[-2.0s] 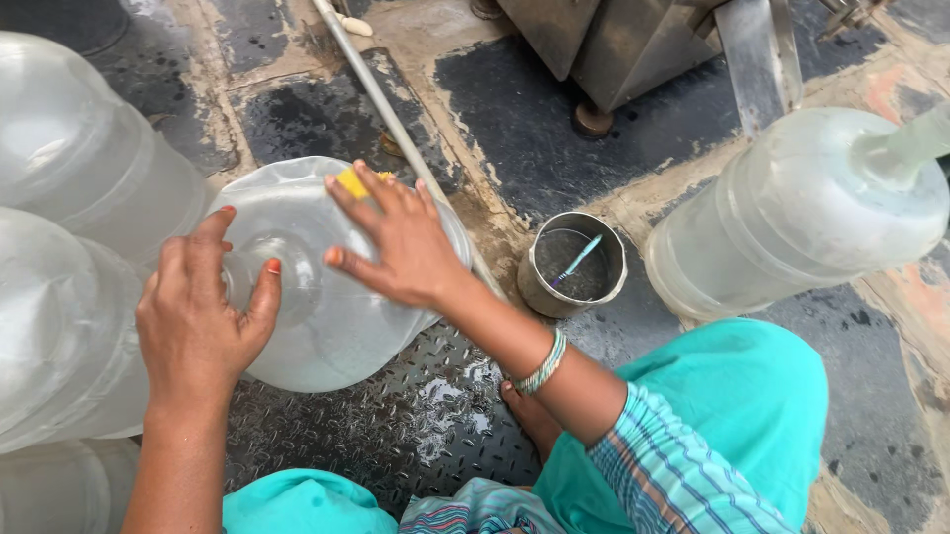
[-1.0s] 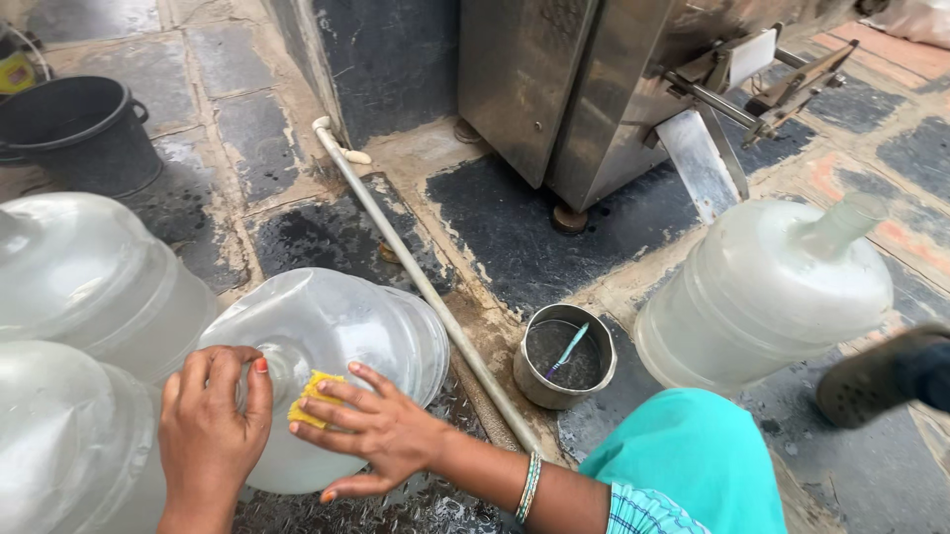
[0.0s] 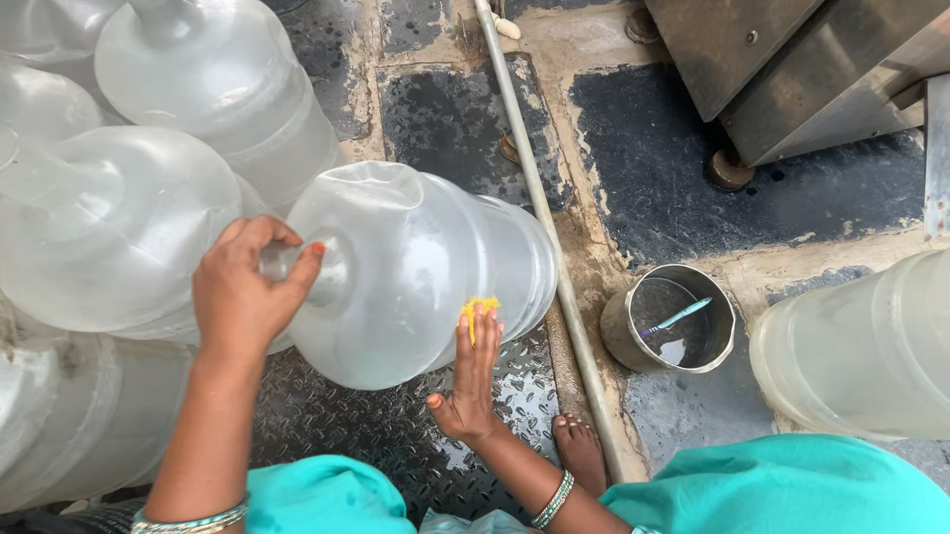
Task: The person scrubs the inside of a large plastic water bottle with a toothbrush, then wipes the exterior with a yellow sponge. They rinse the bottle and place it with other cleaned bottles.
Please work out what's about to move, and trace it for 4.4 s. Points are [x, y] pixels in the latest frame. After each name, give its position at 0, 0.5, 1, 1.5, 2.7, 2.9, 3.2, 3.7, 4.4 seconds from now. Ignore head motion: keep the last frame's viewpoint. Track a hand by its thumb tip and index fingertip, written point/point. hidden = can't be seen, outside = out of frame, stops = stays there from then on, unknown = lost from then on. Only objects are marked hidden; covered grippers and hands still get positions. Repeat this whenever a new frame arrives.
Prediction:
yellow sponge: [478, 313] [491, 269] [472, 277] [451, 286] [651, 268] [670, 267] [548, 268] [546, 274] [543, 284]
left hand: [320, 250]/[295, 245] [300, 265]/[274, 270] [288, 271]/[268, 277] [281, 253]/[259, 263] [270, 268]/[245, 283] [282, 263]/[256, 283] [288, 258]/[264, 274] [280, 258]/[259, 273] [305, 253]/[266, 238]
right hand: [439, 377]/[469, 301] [501, 344]/[501, 274] [598, 269]/[549, 268] [477, 357]/[470, 284] [667, 286]/[677, 280] [657, 266]/[660, 264] [544, 282]/[545, 271] [597, 281]/[552, 286] [523, 315]/[548, 279]

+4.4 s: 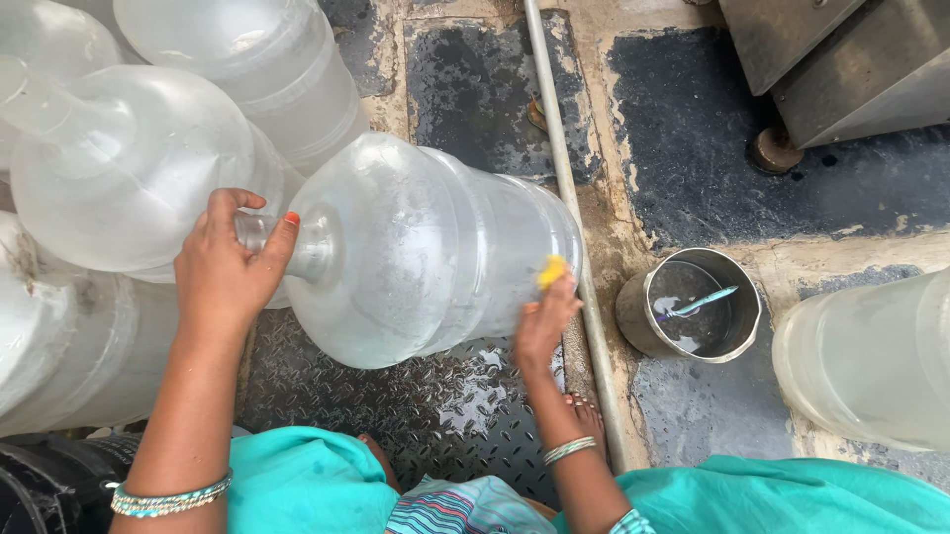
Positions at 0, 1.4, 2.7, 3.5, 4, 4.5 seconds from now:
large clear plastic water bottle: [427, 252] [388, 243] [389, 258] [394, 242] [404, 237] [412, 243]
yellow sponge: [552, 271] [445, 316] [506, 212] [552, 241] [536, 235] [518, 228]
left hand: [294, 222]/[253, 202] [303, 201]/[283, 200] [294, 212]/[280, 213] [258, 220]/[245, 215] [247, 220]/[234, 221] [234, 201]/[224, 209]
right hand: [527, 303]/[558, 266] [437, 338]/[464, 286] [509, 272]/[523, 220] [543, 270]/[559, 242] [603, 228]/[557, 236] [538, 258]/[533, 223]

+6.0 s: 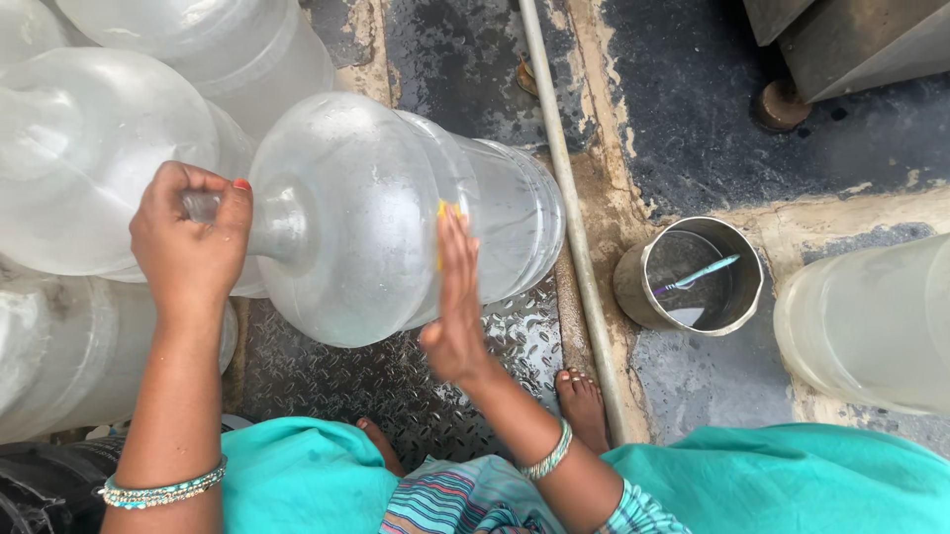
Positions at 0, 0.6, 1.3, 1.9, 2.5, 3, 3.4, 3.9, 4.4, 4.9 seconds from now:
large clear plastic water bottle: [401, 220] [410, 217] [382, 230] [372, 242] [390, 228] [411, 221] [408, 229] [397, 234] [396, 235] [389, 234]
yellow sponge: [447, 227] [456, 169] [396, 328] [378, 313] [462, 219] [466, 191] [534, 205] [552, 212] [566, 220] [543, 209]
left hand: [241, 186]/[217, 197] [298, 200]/[262, 193] [293, 207]/[264, 195] [287, 202]/[284, 202] [239, 197]/[241, 197] [236, 202]/[241, 208] [246, 206]/[234, 217] [235, 227]/[217, 235] [229, 232]/[217, 238] [223, 238]/[214, 246]
right hand: [453, 300]/[471, 216] [491, 262]/[473, 169] [390, 412]/[363, 329] [360, 409]/[358, 304] [459, 265]/[482, 204] [473, 234]/[473, 173] [526, 227]/[540, 203] [551, 229]/[548, 207] [591, 231]/[569, 216] [522, 242]/[543, 207]

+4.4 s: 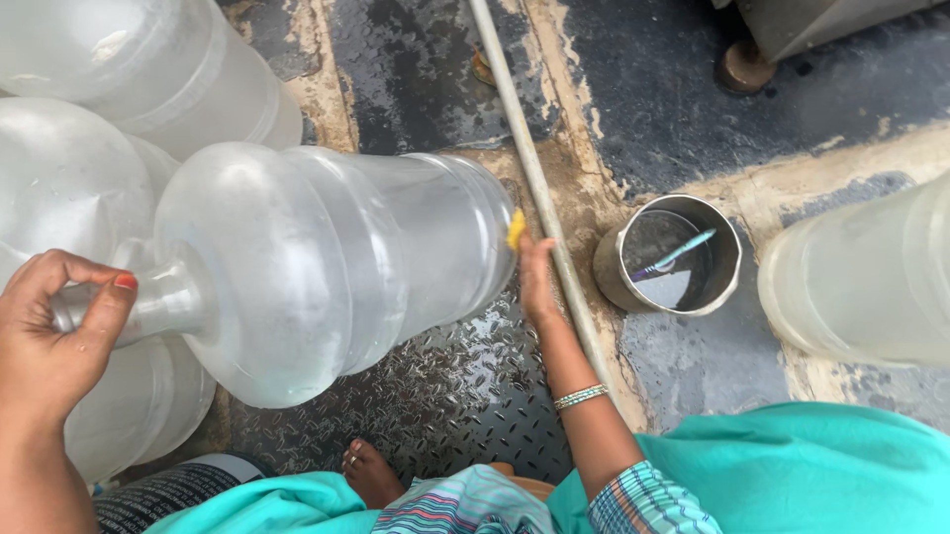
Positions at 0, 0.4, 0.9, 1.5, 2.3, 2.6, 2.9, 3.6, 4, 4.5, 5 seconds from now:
large clear plastic water bottle: [327, 267] [323, 264] [326, 269] [337, 268] [319, 253] [339, 274] [339, 273] [329, 303] [322, 312] [317, 300] [330, 281]
yellow sponge: [515, 228] [486, 221] [614, 209] [641, 221] [573, 230] [540, 234] [382, 271] [333, 177] [336, 351] [378, 382] [403, 318]
left hand: [125, 289]/[112, 297] [125, 294]/[116, 303] [129, 301]/[123, 305] [143, 281]/[132, 292] [109, 282]/[98, 292] [120, 253]/[102, 260] [139, 254]/[109, 262] [153, 273]/[126, 273] [155, 262]/[126, 262] [163, 263]/[137, 261] [164, 261]/[135, 262]
right hand: [538, 240]/[521, 222] [464, 260]/[488, 218] [611, 204]/[607, 209] [640, 214]/[636, 210] [538, 244]/[524, 246] [563, 241]/[546, 235] [399, 368]/[403, 272] [347, 177]/[351, 161] [312, 415]/[326, 335] [328, 452]/[379, 367] [378, 375]/[422, 293]

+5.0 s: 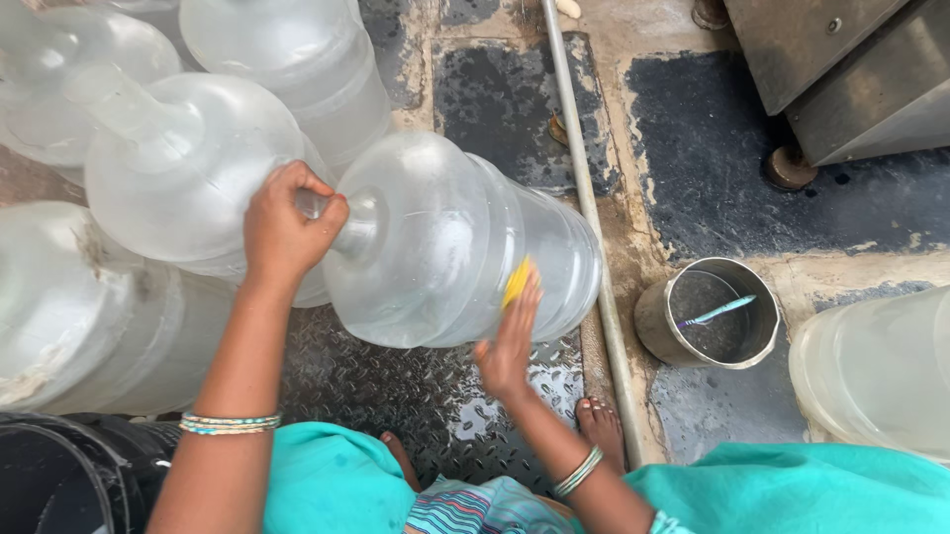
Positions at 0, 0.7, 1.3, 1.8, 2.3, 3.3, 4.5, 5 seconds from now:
large clear plastic water bottle: [457, 246] [454, 241] [451, 235] [449, 233] [461, 245] [490, 284] [467, 291] [454, 296]
yellow sponge: [518, 282] [524, 259] [602, 267] [586, 244] [614, 250] [644, 253] [572, 237] [582, 247]
left hand: [341, 206]/[321, 204] [322, 213]/[307, 213] [320, 206]/[302, 216] [315, 209]/[299, 216] [315, 193]/[290, 207] [333, 289]/[305, 304] [554, 246]/[539, 220] [552, 245]/[537, 216]
right hand: [490, 326]/[536, 264] [504, 323]/[533, 270] [627, 273]/[604, 268] [573, 262]/[596, 241] [647, 243]/[604, 245] [605, 256]/[624, 257] [616, 237]/[550, 253] [583, 258]/[561, 275]

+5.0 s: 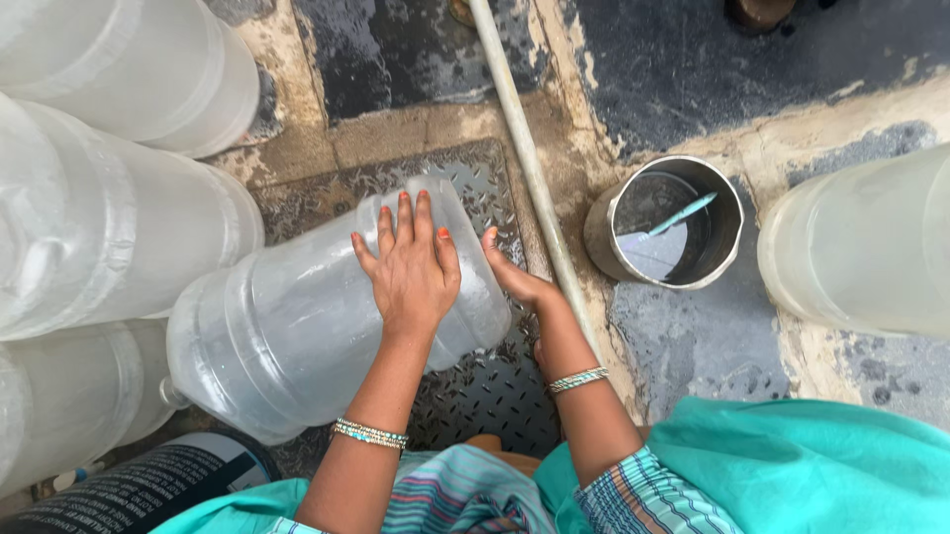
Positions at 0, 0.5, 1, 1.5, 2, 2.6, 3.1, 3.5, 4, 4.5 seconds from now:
large clear plastic water bottle: [334, 314] [318, 325] [377, 320] [431, 338] outside [395, 185] [364, 49] [388, 214] [336, 80] [305, 173]
yellow sponge: [487, 222] [502, 233] [659, 303] stops
left hand: [439, 235]/[418, 194] [432, 235]/[410, 196] [454, 257]/[431, 203] [269, 347]/[247, 364] outside [164, 253]/[199, 251] [60, 221]/[120, 214] [48, 284]/[71, 285] outside outside
right hand: [496, 229]/[487, 237] [516, 228]/[506, 225] [498, 217]/[562, 176] [511, 255]/[550, 240] unknown

